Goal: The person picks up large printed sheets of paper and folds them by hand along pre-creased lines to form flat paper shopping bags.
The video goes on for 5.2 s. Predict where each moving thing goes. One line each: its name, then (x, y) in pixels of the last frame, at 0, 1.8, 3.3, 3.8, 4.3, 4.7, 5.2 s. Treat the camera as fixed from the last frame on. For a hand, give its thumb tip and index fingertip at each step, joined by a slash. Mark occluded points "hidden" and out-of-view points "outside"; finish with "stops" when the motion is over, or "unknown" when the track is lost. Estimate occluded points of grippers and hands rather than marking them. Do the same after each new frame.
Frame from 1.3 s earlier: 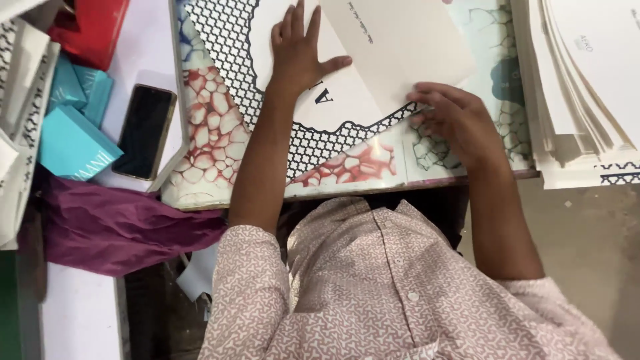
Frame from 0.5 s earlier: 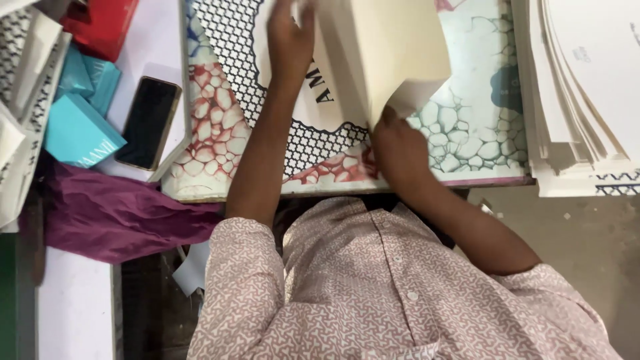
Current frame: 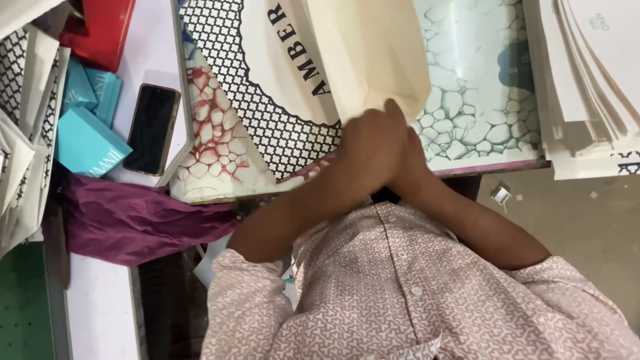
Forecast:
white AMBER paper bag with black lattice pattern: (320, 75) (321, 60) hidden hidden (339, 136) (359, 147) (358, 154)
left hand: (397, 137)/(385, 120) (371, 68)/(363, 38) unknown
right hand: (368, 151)/(375, 141) (386, 18)/(392, 23) unknown

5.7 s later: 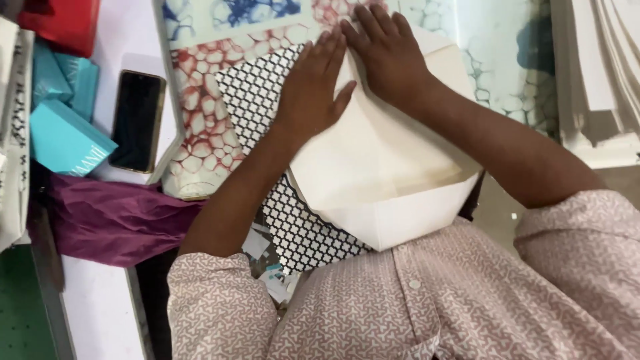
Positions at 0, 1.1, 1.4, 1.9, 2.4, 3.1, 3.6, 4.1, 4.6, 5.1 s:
white AMBER paper bag with black lattice pattern: (345, 150) (348, 160) (352, 158) (353, 163) (347, 166) (335, 97) (322, 99) (327, 94) (331, 87) (324, 98)
left hand: (354, 86)/(341, 37) (363, 96)/(350, 49) (358, 100)/(345, 53) (358, 107)/(354, 65) (341, 122)/(329, 76) (258, 38)/(259, 44) (273, 15)/(260, 7) (337, 45)/(303, 10) outside (334, 18)/outside
right hand: (367, 64)/(348, 26) (371, 70)/(367, 34) (362, 92)/(356, 57) (375, 82)/(369, 42) (395, 91)/(402, 46) (381, 151)/(373, 110) (383, 107)/(379, 69) (371, 115)/(351, 80) (351, 115)/(354, 81) (430, 109)/(445, 84)

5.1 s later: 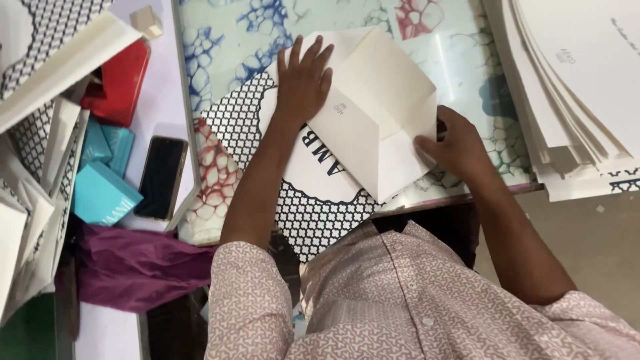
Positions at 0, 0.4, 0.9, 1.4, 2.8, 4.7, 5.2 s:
white AMBER paper bag with black lattice pattern: (322, 138) (305, 149) (304, 153) (318, 156) (312, 145) outside outside
white AMBER paper bag with black lattice pattern: (595, 55) (595, 55) (595, 55) (595, 55) (595, 55) (595, 55) (506, 105)
left hand: (327, 72)/(328, 45) (314, 62)/(312, 44) (337, 91)/(320, 62) (336, 89)/(316, 67) (312, 80)/(280, 78) (239, 168)/(252, 160) (327, 173)/(326, 168)
right hand: (417, 142)/(428, 119) (375, 167)/(375, 115) (320, 33)/(317, 37) (308, 40)/(308, 40) (387, 154)/(393, 124) (565, 170)/(588, 150) unknown

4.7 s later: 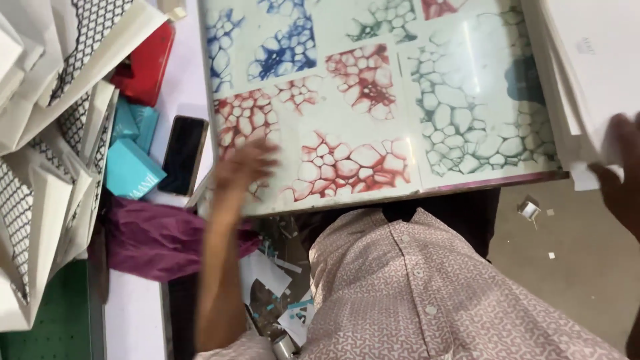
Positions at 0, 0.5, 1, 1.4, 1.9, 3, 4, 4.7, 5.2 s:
white AMBER paper bag with black lattice pattern: (605, 60) (518, 97) (434, 133) (370, 161) (390, 160) (336, 176) (447, 91) (363, 122) (300, 119)
left hand: (249, 148)/(262, 142) (336, 156)/(335, 151) (296, 163)/(303, 159) (319, 104)/(302, 70) (285, 77)/(273, 64) (219, 90)/(220, 88) (276, 225)/(267, 208) (322, 216)/(310, 201) (322, 219)/(318, 209)

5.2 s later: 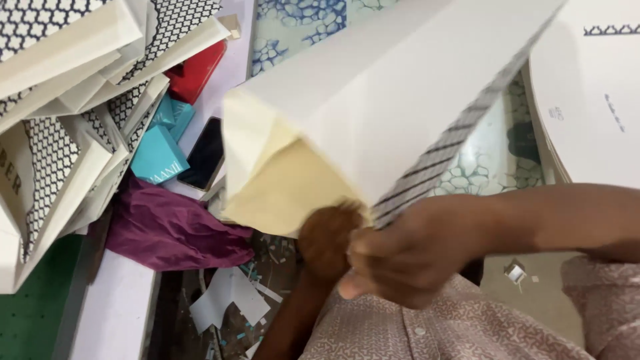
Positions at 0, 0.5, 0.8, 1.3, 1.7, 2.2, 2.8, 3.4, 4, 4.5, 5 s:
white AMBER paper bag with black lattice pattern: (385, 115) (410, 87) (447, 89) (384, 103) (388, 126) (363, 129) (381, 126) (377, 126) (370, 129) (369, 125) (387, 106)
left hand: (350, 222)/(347, 213) (351, 221)/(327, 191) (354, 224)/(341, 203) (361, 226)/(352, 219) (335, 226)/(332, 210) (252, 206)/(253, 192) (290, 214)/(260, 204) (279, 224)/(277, 181) (316, 175)/(294, 143) (309, 165)/(287, 141) (277, 149)/(272, 139)
right hand: (358, 282)/(397, 257) (336, 250)/(368, 222) (334, 271)/(364, 230) (340, 253)/(362, 223) (363, 239)/(340, 227) (497, 186)/(485, 178) (465, 164)/(454, 149) (476, 206)/(483, 168) (422, 124)/(450, 87) (434, 116)/(461, 96) (486, 110)/(473, 120)

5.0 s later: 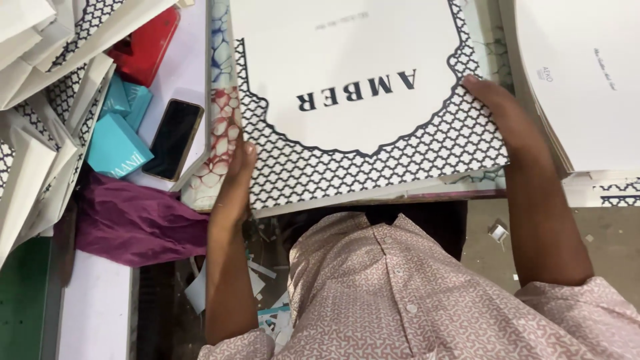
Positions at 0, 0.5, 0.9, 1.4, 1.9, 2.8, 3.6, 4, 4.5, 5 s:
white AMBER paper bag with black lattice pattern: (360, 85) (343, 93) (341, 102) (347, 99) (349, 102) (410, 58) (355, 119) (336, 114) (341, 122) (331, 115)
left hand: (247, 145)/(243, 133) (291, 140)/(262, 118) (296, 57)/(270, 32) (297, 56)/(275, 33) (269, 58)/(243, 49) (246, 41)/(224, 21) (364, 128)/(327, 59) (302, 68)/(306, 43) (283, 60)/(284, 47) (314, 53)/(312, 41)
right hand: (467, 80)/(454, 91) (393, 117)/(394, 83) (377, 133)/(378, 94) (369, 42)/(381, 9) (389, 142)/(402, 107) (496, 91)/(554, 54) (430, 103)/(420, 59) (320, 173)/(297, 135) (399, 189)/(414, 165) (376, 184)/(385, 177)

